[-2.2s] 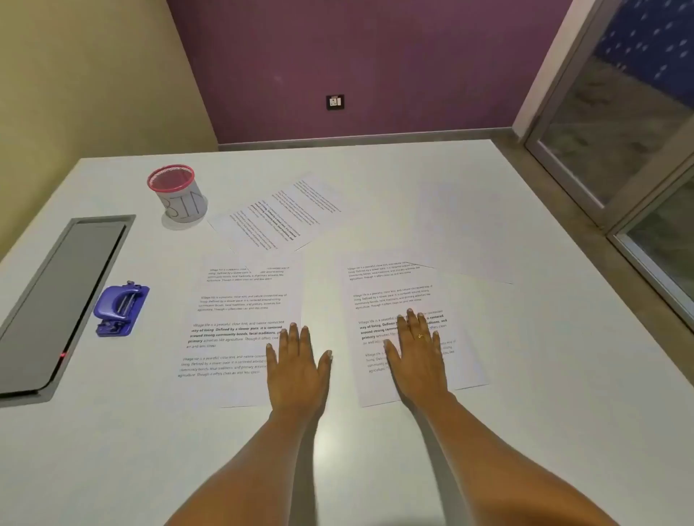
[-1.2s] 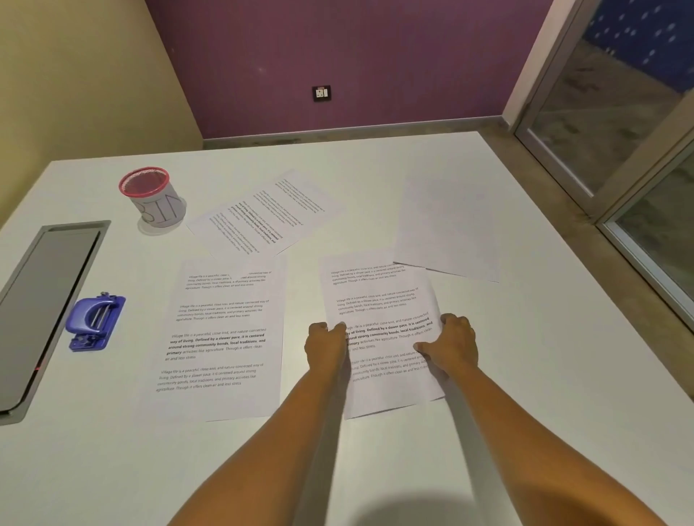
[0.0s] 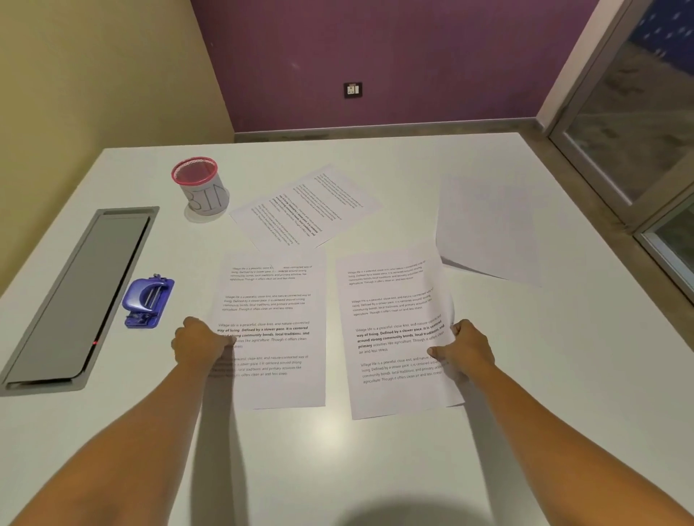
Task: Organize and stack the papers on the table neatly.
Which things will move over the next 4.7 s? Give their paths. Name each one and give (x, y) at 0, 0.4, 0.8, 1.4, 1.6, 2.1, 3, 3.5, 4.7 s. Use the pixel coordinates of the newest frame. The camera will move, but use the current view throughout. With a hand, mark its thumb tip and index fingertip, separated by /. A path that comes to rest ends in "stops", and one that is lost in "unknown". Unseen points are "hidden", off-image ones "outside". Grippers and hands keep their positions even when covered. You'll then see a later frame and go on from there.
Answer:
printed paper sheet: (396, 328) (388, 335) (387, 315) (323, 275) (325, 300) (337, 303) (316, 298) (315, 300) (304, 312)
printed paper sheet: (269, 325) (267, 334) (248, 339) (237, 344) (237, 333) hidden hidden hidden hidden
printed paper sheet: (488, 228) (488, 228) (488, 228) (488, 228) (488, 228) (488, 228) (488, 228) (436, 238) (384, 282)
left hand: (236, 342)/(198, 335) (228, 356)/(216, 350) (212, 357)/(207, 343) (243, 334)/(251, 319) (254, 320)/(263, 306) (293, 307)/(294, 291) (275, 310)/(271, 294) (275, 314)/(269, 298) (284, 320)/(282, 306)
right hand: (427, 352)/(452, 335) (430, 355)/(443, 339) (419, 330)/(432, 308) (366, 300)/(378, 273) (371, 316)/(384, 298) (389, 311)/(397, 294) (428, 260)/(440, 245) (422, 265)/(407, 253) (445, 295)/(450, 294)

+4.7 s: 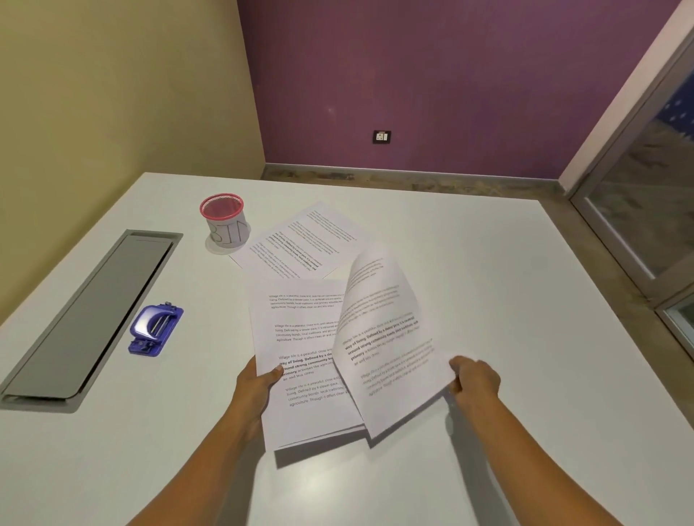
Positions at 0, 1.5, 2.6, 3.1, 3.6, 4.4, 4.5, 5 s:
printed paper sheet: (388, 338) (363, 329) (397, 336) (394, 345) (436, 341) (425, 369) (428, 380) hidden
printed paper sheet: (301, 244) (301, 244) (304, 251) (320, 279) (365, 326) (355, 350) (353, 356) (365, 279)
left hand: (283, 369)/(283, 352) (350, 314)/(356, 293) (269, 335)/(283, 324) (324, 309)/(330, 290) (405, 379)/(408, 361) (317, 351)/(324, 338) (316, 354)/(322, 336) (310, 311)/(308, 291)
right hand: (449, 365)/(455, 364) (413, 340)/(394, 361) (429, 345)/(431, 336) (433, 351)/(428, 341) (428, 351)/(415, 343) (427, 337)/(401, 346) (424, 332)/(400, 341) (407, 306)/(413, 296)

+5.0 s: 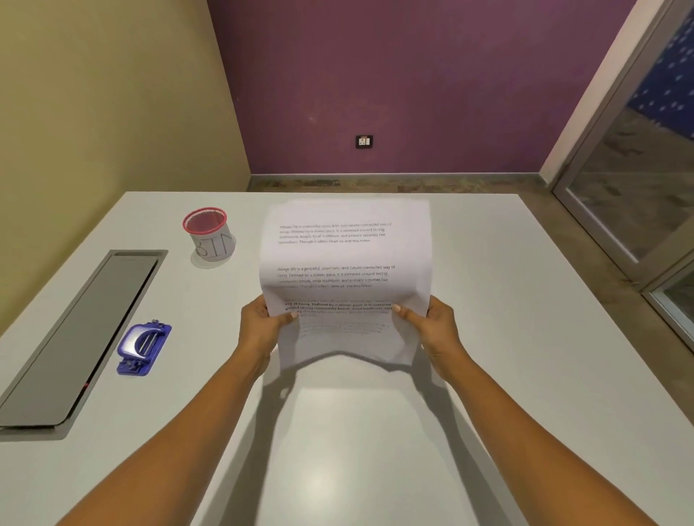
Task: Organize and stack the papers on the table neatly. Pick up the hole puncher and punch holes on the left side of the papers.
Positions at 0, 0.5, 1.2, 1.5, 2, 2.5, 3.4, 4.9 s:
printed paper sheet: (347, 282) (352, 299) (356, 285) (356, 292) (357, 294) (356, 295) (357, 292) (343, 266)
left hand: (296, 318)/(294, 298) (309, 324)/(305, 305) (313, 297)/(307, 280) (329, 305)/(322, 282) (326, 305)/(322, 284) (324, 308)/(319, 288) (323, 302)/(320, 282) (276, 275)/(265, 255)
right hand: (391, 306)/(396, 296) (393, 315)/(399, 305) (393, 296)/(403, 285) (383, 299)/(393, 288) (386, 301)/(395, 287) (388, 298)/(395, 286) (390, 298)/(395, 288) (408, 310)/(410, 299)

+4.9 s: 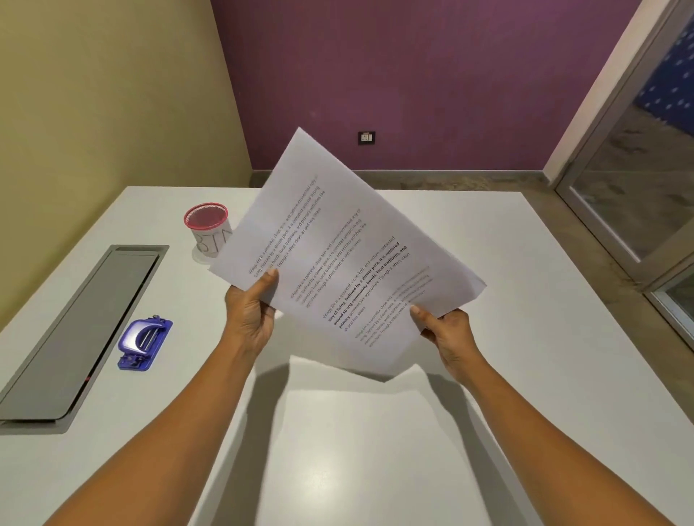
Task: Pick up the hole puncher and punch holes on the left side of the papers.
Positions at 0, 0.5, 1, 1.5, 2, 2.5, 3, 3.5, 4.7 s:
printed paper sheet: (345, 264) (356, 291) (351, 302) (355, 306) (356, 304) (355, 304) (337, 301) (339, 285) (355, 281)
left hand: (277, 271)/(267, 252) (280, 302)/(282, 284) (284, 314)/(284, 300) (290, 311)/(289, 298) (290, 306)/(290, 294) (290, 305)/(289, 294) (282, 298)/(280, 292) (295, 311)/(290, 303) (311, 292)/(313, 276)
right hand: (410, 308)/(412, 297) (426, 306)/(428, 298) (411, 316)/(417, 307) (415, 314)/(422, 305) (417, 308)/(425, 299) (416, 310)/(426, 300) (424, 311)/(449, 294) (386, 312)/(382, 319) (405, 290)/(406, 275)

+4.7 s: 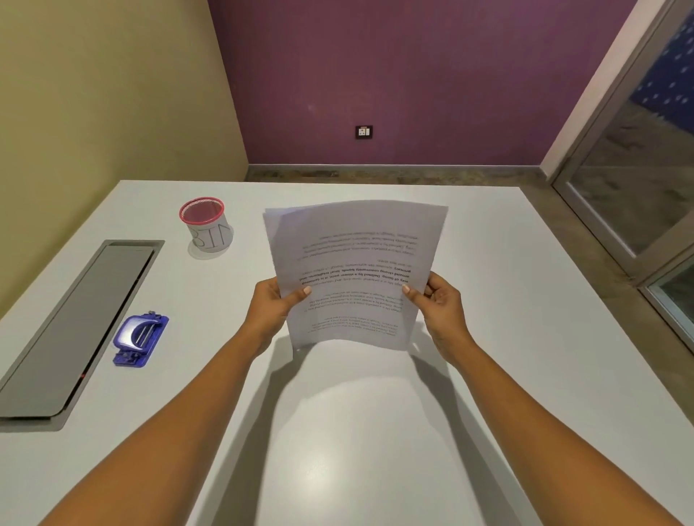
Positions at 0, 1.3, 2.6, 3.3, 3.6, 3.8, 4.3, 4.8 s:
printed paper sheet: (354, 277) (330, 246) (349, 285) (354, 287) (352, 292) (353, 292) (326, 300) (332, 314)
left hand: (309, 287)/(311, 272) (295, 274)/(284, 273) (275, 289)/(275, 273) (291, 303)/(289, 292) (292, 306)/(287, 293) (293, 306)/(289, 293) (286, 308)/(281, 299) (298, 336)/(291, 331)
right hand: (404, 285)/(404, 270) (395, 317)/(414, 313) (428, 291)/(430, 276) (419, 299)/(424, 291) (415, 302)/(420, 294) (416, 302)/(422, 293) (422, 316)/(432, 310) (371, 344)/(373, 346)

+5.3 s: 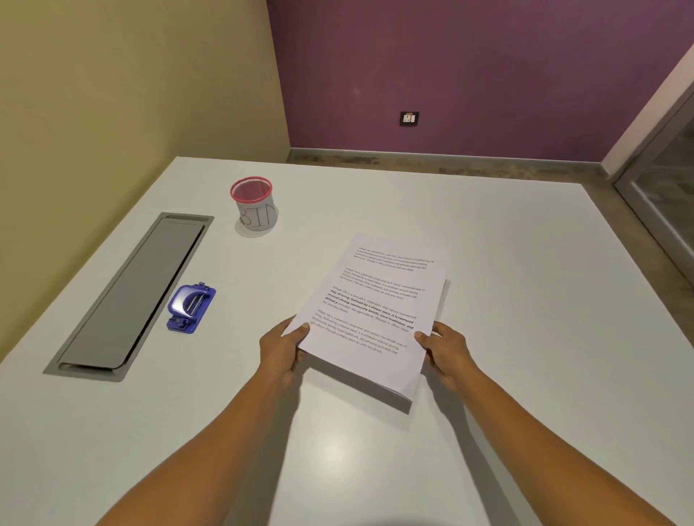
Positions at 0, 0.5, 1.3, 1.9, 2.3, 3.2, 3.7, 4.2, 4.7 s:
printed paper sheet: (374, 309) (362, 322) (354, 324) (374, 319) (381, 312) (376, 310) (369, 312) (376, 319) (376, 324)
blue hole punch: (191, 306) (187, 298) (193, 305) (266, 307) (299, 299) (303, 306) (307, 306) (318, 307) (322, 302)
left hand: (309, 327)/(304, 317) (206, 308)/(213, 309) (199, 298)/(180, 306) (261, 301)/(252, 303) (289, 295)/(297, 298) (298, 298)/(284, 298) (301, 298)/(287, 298) (314, 300)/(298, 297) (321, 295)/(307, 289)
right hand: (415, 336)/(416, 325) (405, 343)/(404, 331) (397, 342)/(395, 329) (419, 342)/(415, 328) (428, 340)/(423, 326) (423, 330)/(418, 315) (417, 333)/(412, 319) (422, 341)/(417, 326) (420, 345)/(416, 333)

